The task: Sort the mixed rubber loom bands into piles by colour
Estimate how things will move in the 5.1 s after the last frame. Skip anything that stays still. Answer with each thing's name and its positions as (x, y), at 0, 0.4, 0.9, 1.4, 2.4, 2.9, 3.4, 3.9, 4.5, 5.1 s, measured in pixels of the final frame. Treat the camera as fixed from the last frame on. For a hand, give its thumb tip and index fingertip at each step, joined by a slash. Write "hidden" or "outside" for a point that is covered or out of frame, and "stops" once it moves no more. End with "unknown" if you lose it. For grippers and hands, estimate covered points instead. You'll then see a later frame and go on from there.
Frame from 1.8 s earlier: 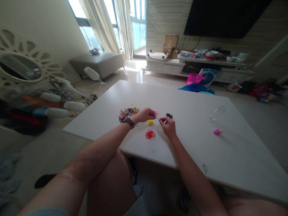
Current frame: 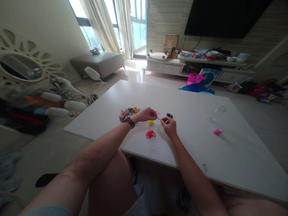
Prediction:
blue loom band: (159, 119) (159, 119) (159, 119) (159, 119) (170, 122) hidden hidden hidden hidden hidden
left hand: (155, 119)/(156, 119) (156, 119)/(157, 118) (156, 120)/(156, 120) (156, 120)/(156, 119) (153, 117)/(153, 118) (140, 110)/(141, 111) (132, 116)/(132, 115) stops
right hand: (161, 120)/(161, 122) (161, 120)/(161, 122) (161, 120)/(161, 122) (161, 120)/(161, 122) (171, 122)/(171, 123) (171, 123)/(171, 123) (172, 120)/(172, 121) stops

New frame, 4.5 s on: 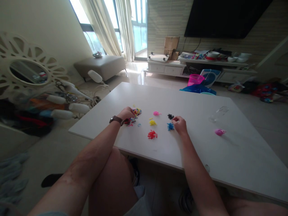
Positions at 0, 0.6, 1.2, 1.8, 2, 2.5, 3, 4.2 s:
black loom band: hidden hidden hidden hidden hidden hidden (137, 114) (158, 122)
left hand: (135, 118)/(135, 117) (135, 118)/(136, 117) (136, 120)/(137, 118) (136, 119)/(135, 118) (135, 119)/(136, 117) (135, 119)/(136, 117) (136, 118)/(138, 115) (158, 123)/(159, 122)
right hand: (173, 121)/(173, 122) (173, 121)/(173, 121) (173, 121)/(172, 122) (173, 121)/(172, 122) (173, 121)/(172, 122) (172, 121)/(172, 122) (172, 121)/(172, 122) (160, 123)/(159, 123)

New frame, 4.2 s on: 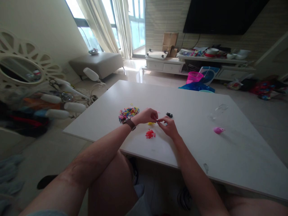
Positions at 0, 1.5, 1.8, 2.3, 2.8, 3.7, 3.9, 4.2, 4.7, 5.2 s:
black loom band: (157, 121) (157, 121) (173, 116) (172, 116) hidden hidden hidden hidden hidden hidden
left hand: (156, 122)/(157, 120) (156, 122)/(157, 120) (156, 118)/(156, 117) (140, 109)/(141, 110) (134, 117)/(135, 117) (130, 119)/(133, 117) (131, 119)/(134, 117) (131, 121)/(133, 119) (132, 119)/(133, 117) (130, 121)/(132, 119)
right hand: (158, 122)/(157, 122) (158, 123)/(157, 124) (173, 115)/(172, 115) (174, 114)/(173, 115) (180, 128)/(178, 126) (173, 133)/(170, 132) (175, 133)/(172, 133) (177, 135)/(174, 134) stops

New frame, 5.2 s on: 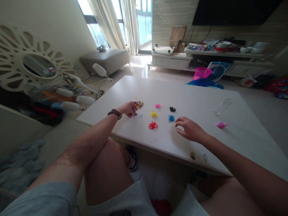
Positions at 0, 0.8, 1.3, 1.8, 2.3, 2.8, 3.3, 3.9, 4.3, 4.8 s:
red loom band: hidden hidden hidden (151, 114) (160, 119) (160, 121) (155, 123) hidden hidden hidden
left hand: (134, 114)/(136, 112) (134, 115)/(137, 113) (134, 114)/(137, 112) (151, 116)/(153, 113) (161, 122)/(163, 119) (162, 122)/(163, 119) (153, 122)/(156, 121) (153, 115)/(155, 115) (146, 106)/(147, 106) (140, 110)/(140, 108)
right hand: (178, 129)/(176, 129) (177, 129)/(176, 130) (177, 129)/(175, 130) (167, 130)/(161, 121) (164, 128)/(158, 121) (165, 130)/(160, 126) (172, 125)/(168, 122) (177, 120)/(174, 115) (175, 112)/(175, 108) (177, 114)/(176, 113)

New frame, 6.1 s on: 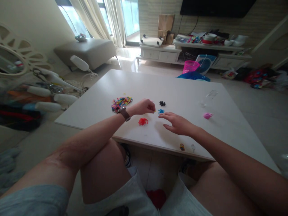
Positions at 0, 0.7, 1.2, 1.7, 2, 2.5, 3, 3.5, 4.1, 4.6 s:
yellow loom band: (154, 112) (157, 115) (152, 106) (142, 106) (142, 106) hidden hidden hidden hidden hidden
left hand: (154, 113)/(154, 113) (157, 116)/(157, 116) (152, 106)/(151, 106) (142, 106)/(142, 105) (142, 106)/(141, 107) (142, 105)/(143, 105) (129, 103)/(128, 103) (122, 108)/(123, 106) (124, 107)/(123, 106) (126, 108)/(125, 108)
right hand: (164, 125)/(157, 119) (164, 125)/(155, 117) (166, 119)/(161, 113) (166, 120)/(162, 114) (167, 119)/(163, 114) (167, 119)/(164, 117) (169, 119)/(166, 118) stops

